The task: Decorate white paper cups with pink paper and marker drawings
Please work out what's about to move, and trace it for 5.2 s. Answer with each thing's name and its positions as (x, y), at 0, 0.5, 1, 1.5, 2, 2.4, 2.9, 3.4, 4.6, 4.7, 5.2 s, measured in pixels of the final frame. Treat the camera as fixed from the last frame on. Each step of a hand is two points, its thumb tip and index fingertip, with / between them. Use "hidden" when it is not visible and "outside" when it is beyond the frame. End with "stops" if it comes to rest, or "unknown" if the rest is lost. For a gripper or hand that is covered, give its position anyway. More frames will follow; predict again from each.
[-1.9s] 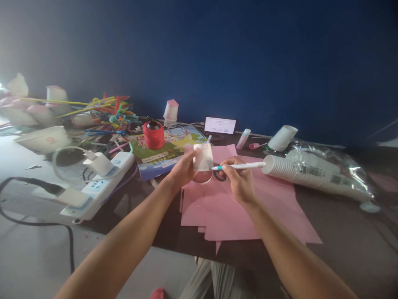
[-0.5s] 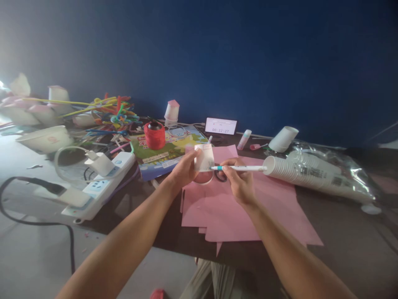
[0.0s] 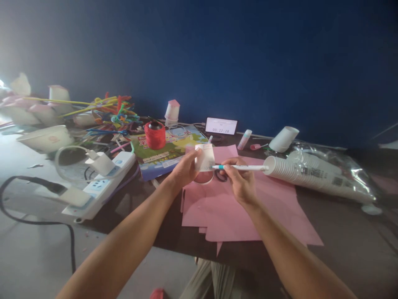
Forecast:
white marker with teal band: (240, 168) (243, 166) (243, 166) (243, 166) (243, 166) (244, 165) (243, 165) (250, 163) (229, 174) stops
right hand: (225, 165)/(223, 166) (228, 164)/(227, 166) (228, 163)/(227, 164) (228, 162)/(227, 165) (228, 164)/(226, 166) (229, 162)/(228, 164) (229, 163)/(228, 165) (240, 154)/(235, 150) (221, 167)/(220, 156) stops

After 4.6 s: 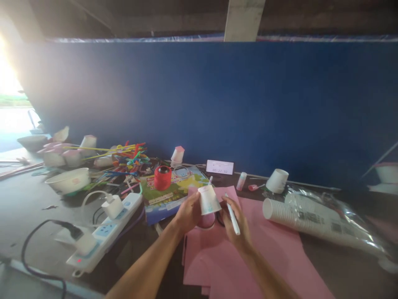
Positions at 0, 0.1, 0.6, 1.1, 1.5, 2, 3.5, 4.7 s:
white marker with teal band: (233, 218) (233, 218) (233, 217) (234, 218) (243, 212) (239, 212) (241, 210) (244, 208)
right hand: (224, 211)/(222, 199) (224, 210)/(222, 199) (224, 210)/(222, 199) (223, 209)/(222, 199) (234, 205)/(227, 201) (231, 206)/(223, 211) (230, 204)/(225, 209) (236, 201)/(230, 205)

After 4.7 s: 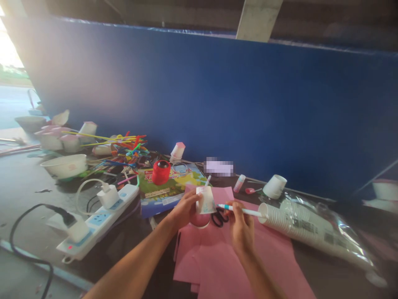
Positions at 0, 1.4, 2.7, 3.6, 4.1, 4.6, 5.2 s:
white paper cup: (206, 200) (186, 185) (192, 183) (192, 183) (190, 182) (188, 183) (185, 185)
white marker with teal band: (240, 210) (244, 213) (243, 213) (211, 235) (221, 227) (222, 225) (223, 224)
thin tape roll: (200, 218) (200, 218) (200, 218) (198, 215) (207, 209) (210, 206) (210, 204)
left hand: (203, 195)/(209, 190) (191, 186)/(183, 174) (188, 182)/(195, 181) (187, 180)/(195, 178) (186, 179)/(194, 179) unknown
right hand: (234, 203)/(226, 205) (235, 202)/(231, 194) (233, 202)/(229, 195) (209, 231)/(199, 219) (214, 219)/(208, 208) (217, 215)/(212, 206) (218, 215)/(212, 205)

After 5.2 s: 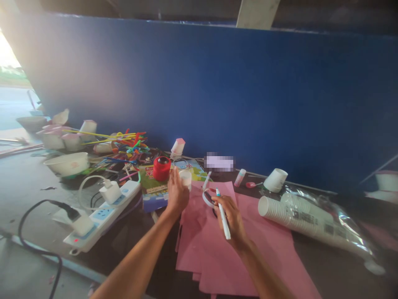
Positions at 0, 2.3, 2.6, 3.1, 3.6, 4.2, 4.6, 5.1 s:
white paper cup: (185, 180) (174, 191) stops
white marker with teal band: (223, 217) (245, 234) (237, 234) (251, 219) (242, 227) (241, 223) (246, 215) (241, 220)
thin tape roll: (210, 198) (236, 215) (230, 214) (236, 206) (234, 211) (231, 206) (233, 201) hidden
pink paper sheet: (224, 249) (221, 249) (217, 247) (220, 244) (222, 245) (220, 243) (222, 237) (220, 244)
left hand: (187, 187)/(180, 168) (215, 221)/(210, 210) (206, 214)/(206, 212) (211, 229)/(223, 228) (218, 241)/(220, 219) (210, 239)/(215, 227) (216, 242)/(221, 222) (213, 247)/(222, 228)
right hand: (218, 209)/(212, 199) (244, 229)/(234, 214) (239, 230)/(225, 216) (244, 213)/(236, 205) (241, 222)/(231, 209) (237, 219)/(227, 210) (242, 208)/(233, 199) (244, 217)/(234, 204)

